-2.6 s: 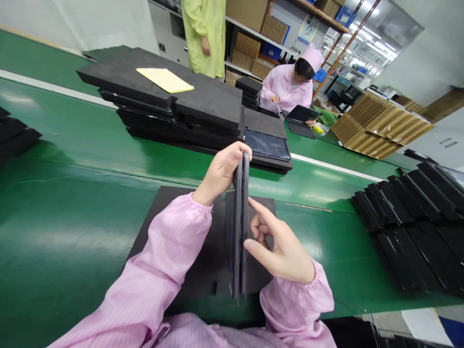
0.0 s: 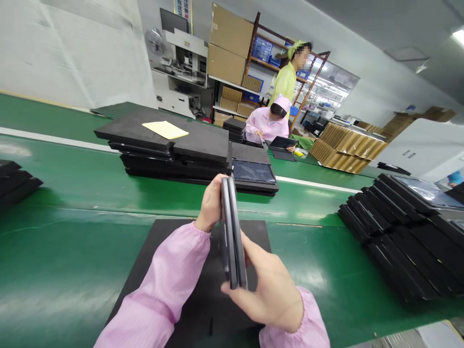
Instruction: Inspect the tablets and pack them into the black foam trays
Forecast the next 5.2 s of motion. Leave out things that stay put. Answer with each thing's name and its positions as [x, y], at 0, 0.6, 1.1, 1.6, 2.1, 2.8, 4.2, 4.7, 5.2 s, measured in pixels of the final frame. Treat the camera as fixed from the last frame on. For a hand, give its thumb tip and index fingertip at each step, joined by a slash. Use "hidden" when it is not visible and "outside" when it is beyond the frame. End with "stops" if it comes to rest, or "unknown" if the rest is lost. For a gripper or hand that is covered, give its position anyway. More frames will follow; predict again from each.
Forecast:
gray tablet: [228, 232] [234, 244] [236, 244] [235, 245] [237, 248] [241, 252] [247, 261] [256, 253] [230, 229]
gray tablet: [238, 232] [248, 245] [250, 243] [251, 245] [253, 248] [257, 254] [263, 265] [282, 251] [247, 211]
left hand: [221, 179]/[231, 190] [233, 187]/[241, 198] [234, 186]/[242, 198] [235, 187]/[242, 199] [239, 190]/[244, 201] [244, 193]/[248, 205] [255, 203]/[256, 214] [248, 189]/[249, 192] [207, 161]/[206, 184]
right hand: [226, 286]/[231, 224] [253, 258]/[242, 231] [256, 250]/[241, 229] [257, 252]/[241, 232] [255, 261]/[247, 237] [259, 259]/[254, 245] [262, 241]/[269, 259] [274, 237]/[272, 244] [243, 260]/[251, 272]

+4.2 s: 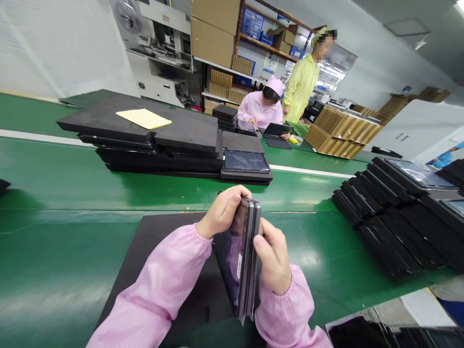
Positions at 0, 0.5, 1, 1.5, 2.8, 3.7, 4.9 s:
gray tablet: [235, 254] [246, 245] [218, 222] [221, 225] [222, 222] [209, 226] [211, 230]
gray tablet: [252, 257] [274, 241] [236, 202] [236, 184] [236, 185] [222, 219] [226, 223]
left hand: [241, 194]/[246, 205] [238, 179]/[240, 182] [190, 151]/[192, 176] [197, 162]/[197, 182] [198, 165]/[204, 182] [195, 161]/[203, 173] [203, 165]/[212, 176]
right hand: [251, 233]/[259, 250] [264, 228]/[263, 235] [231, 254]/[240, 265] [263, 213]/[250, 239] [264, 205]/[257, 228] [223, 242]/[215, 240] [235, 251]/[225, 250]

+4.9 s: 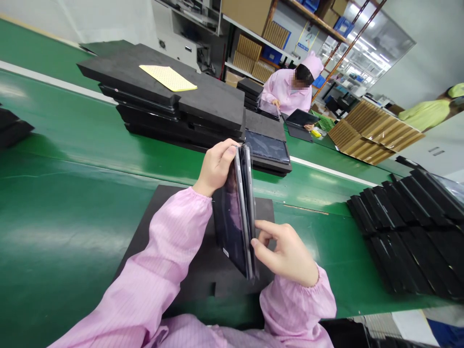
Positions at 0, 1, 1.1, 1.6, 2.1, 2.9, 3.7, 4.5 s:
gray tablet: [233, 215] [233, 216] [234, 215] [233, 215] [233, 214] [233, 217] [239, 227] [254, 251]
gray tablet: [249, 211] [253, 213] [254, 213] [253, 212] [251, 210] [250, 215] [254, 228] [269, 254]
left hand: [236, 143]/[238, 157] [241, 146]/[243, 160] [240, 146]/[243, 159] [240, 144]/[241, 159] [238, 142]/[239, 158] [240, 144]/[246, 156] [259, 159]/[267, 162] [267, 222]/[289, 186]
right hand: [253, 241]/[243, 238] [259, 240]/[276, 248] [259, 238]/[277, 248] [258, 238]/[275, 248] [258, 256]/[247, 250] [253, 250]/[239, 235] [253, 235]/[244, 217] [274, 220]/[263, 194]

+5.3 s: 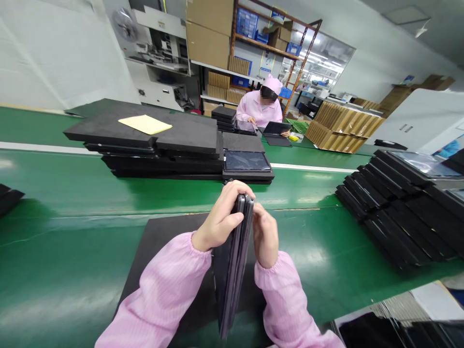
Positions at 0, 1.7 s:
gray tablet: [229, 263] [208, 238]
left hand: [244, 209]/[247, 203] [186, 277]/[199, 257]
right hand: [252, 213]/[238, 206] outside

